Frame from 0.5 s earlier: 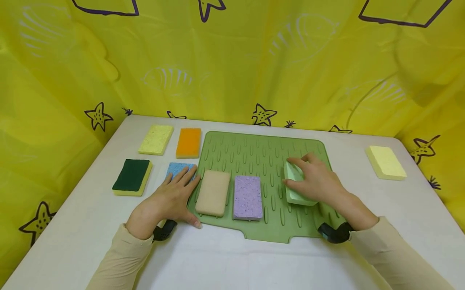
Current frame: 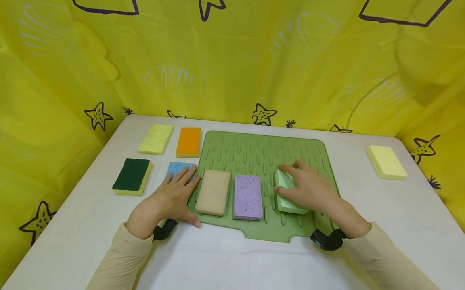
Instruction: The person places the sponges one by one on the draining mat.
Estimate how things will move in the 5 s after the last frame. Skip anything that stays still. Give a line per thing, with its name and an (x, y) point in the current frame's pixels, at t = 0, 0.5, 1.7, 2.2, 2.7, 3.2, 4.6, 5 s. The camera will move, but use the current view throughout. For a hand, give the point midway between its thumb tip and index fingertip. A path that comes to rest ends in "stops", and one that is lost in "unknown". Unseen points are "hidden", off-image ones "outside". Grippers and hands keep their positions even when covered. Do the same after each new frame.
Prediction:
mint green sponge: (291, 191) (285, 197) (282, 201) stops
right hand: (281, 177) (275, 184) (271, 191) (271, 189) (285, 178) (305, 169) (361, 160) (373, 159)

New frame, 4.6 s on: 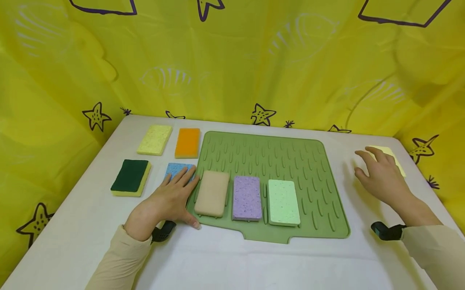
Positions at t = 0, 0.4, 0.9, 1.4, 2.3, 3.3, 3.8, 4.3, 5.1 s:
pale yellow sponge: (386, 162) (386, 162) (385, 161) (384, 162) (383, 162) (382, 164) (373, 167) (367, 169) (350, 176)
right hand: (360, 160) (371, 160) (379, 157) (381, 159) (380, 157) (377, 160) (369, 161) (362, 164) (348, 170)

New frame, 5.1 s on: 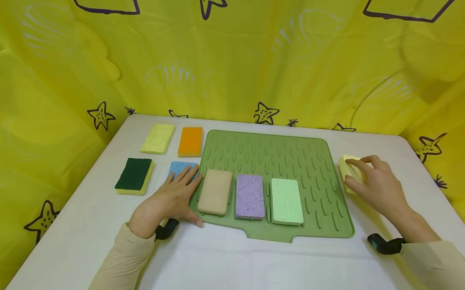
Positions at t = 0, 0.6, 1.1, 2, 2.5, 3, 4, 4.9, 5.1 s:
pale yellow sponge: (355, 175) (342, 181) (331, 189) (324, 200) stops
right hand: (352, 169) (340, 175) (330, 184) (319, 196) (316, 198) (325, 189) (338, 165) (332, 167) (332, 167)

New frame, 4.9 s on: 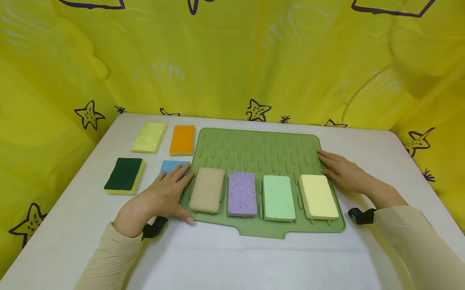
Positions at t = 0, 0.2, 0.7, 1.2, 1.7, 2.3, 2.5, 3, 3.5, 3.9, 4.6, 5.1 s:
blue sponge: (171, 176) (171, 176) (173, 181) (175, 181) (176, 178) (183, 165) (190, 162) (210, 155) (229, 155) (236, 151) (261, 149) (278, 147)
left hand: (196, 195) (193, 190) (185, 172) (185, 172) (185, 167) (193, 153) (200, 149) (221, 142) (245, 140) (254, 144) (276, 154) (294, 153)

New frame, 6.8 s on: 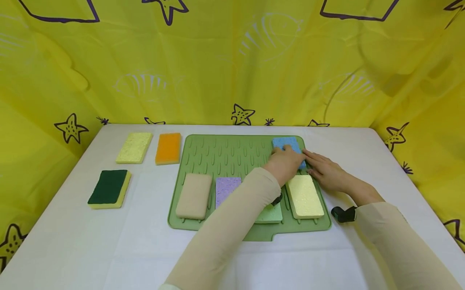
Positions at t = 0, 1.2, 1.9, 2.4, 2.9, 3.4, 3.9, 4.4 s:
left hand: (305, 160) (283, 153) (257, 143) (238, 142) (224, 141) (208, 139) (190, 139) (184, 140)

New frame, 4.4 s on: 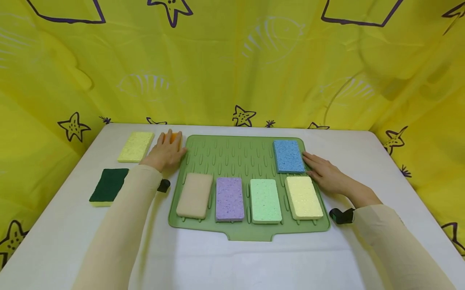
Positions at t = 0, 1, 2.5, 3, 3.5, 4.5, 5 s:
orange sponge: (169, 147) (171, 143) (204, 143) (217, 147) (226, 151) (246, 153) (252, 153)
left hand: (186, 140) (184, 135) (220, 132) (232, 140) (242, 145) (263, 147) (268, 153)

